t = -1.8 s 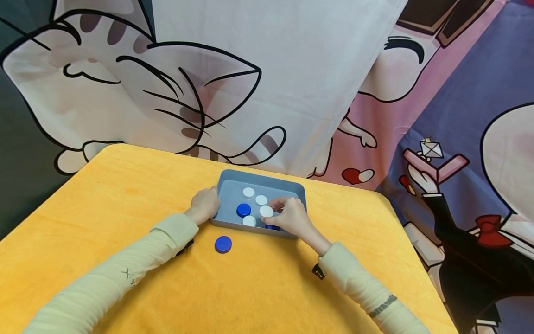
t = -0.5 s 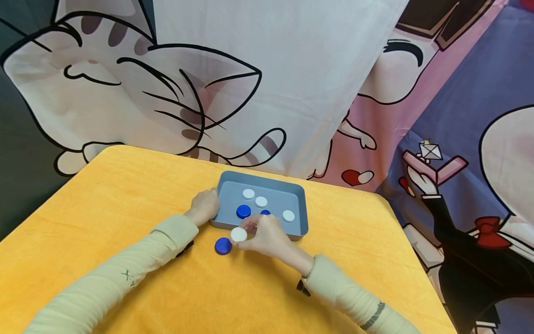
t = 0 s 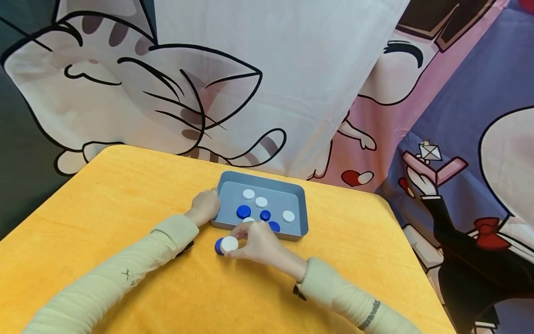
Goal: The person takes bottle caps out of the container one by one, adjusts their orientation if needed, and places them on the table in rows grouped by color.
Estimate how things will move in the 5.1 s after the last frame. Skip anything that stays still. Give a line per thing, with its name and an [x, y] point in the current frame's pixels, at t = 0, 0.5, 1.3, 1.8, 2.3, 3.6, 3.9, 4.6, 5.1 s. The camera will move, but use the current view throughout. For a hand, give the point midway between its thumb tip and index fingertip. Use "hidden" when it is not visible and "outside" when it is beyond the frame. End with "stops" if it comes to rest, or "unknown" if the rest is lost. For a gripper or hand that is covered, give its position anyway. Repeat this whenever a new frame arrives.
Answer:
white bottle cap: [229, 244] [223, 254] [217, 268] stops
right hand: [226, 250] [219, 261] [214, 273] [214, 277] [214, 277] [213, 274] [215, 265] [225, 242] [232, 227]

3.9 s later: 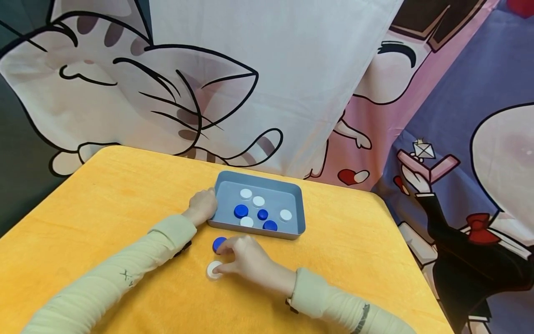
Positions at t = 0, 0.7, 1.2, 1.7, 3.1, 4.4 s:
right hand: [213, 265] [223, 241] [230, 226] [237, 217] [255, 206] [258, 214]

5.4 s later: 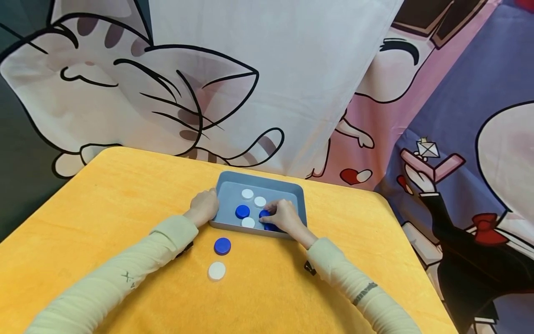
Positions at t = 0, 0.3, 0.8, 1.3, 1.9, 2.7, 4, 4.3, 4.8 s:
small blue bottle cap: [264, 215] [264, 215] [265, 216] [264, 217] [257, 224] [245, 236] [242, 249] stops
right hand: [260, 216] [260, 215] [262, 216] [260, 219] [252, 225] [241, 239] [236, 253] stops

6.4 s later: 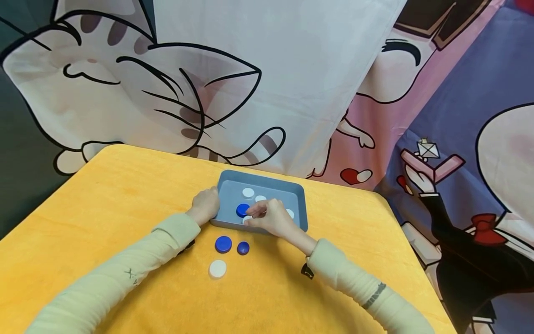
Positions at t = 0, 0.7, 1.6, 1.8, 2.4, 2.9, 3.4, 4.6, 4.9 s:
right hand: [244, 220] [253, 201] [257, 191] [259, 192] [260, 201] [258, 203] [258, 203] [261, 203] [260, 207]

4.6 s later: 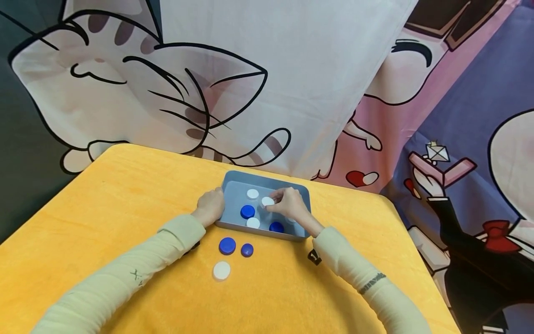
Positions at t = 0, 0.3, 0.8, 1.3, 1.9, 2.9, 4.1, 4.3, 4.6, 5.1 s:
white bottle cap: [268, 201] [267, 205] [264, 214] [263, 226] [251, 252] [243, 272] stops
right hand: [266, 205] [265, 209] [261, 218] [261, 230] [250, 258] [240, 278] [240, 280] [239, 280] [239, 273] [241, 266]

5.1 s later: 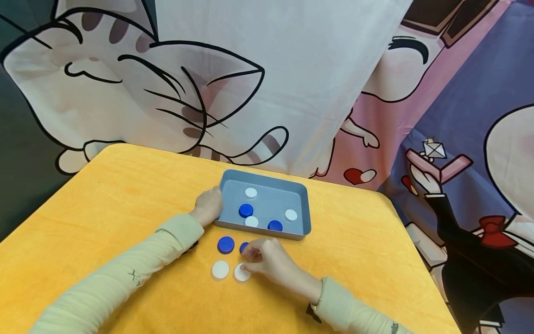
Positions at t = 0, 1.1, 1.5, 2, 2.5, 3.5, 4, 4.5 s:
right hand: [240, 265] [257, 222] [270, 213] [277, 218] [277, 224] [275, 227] stops

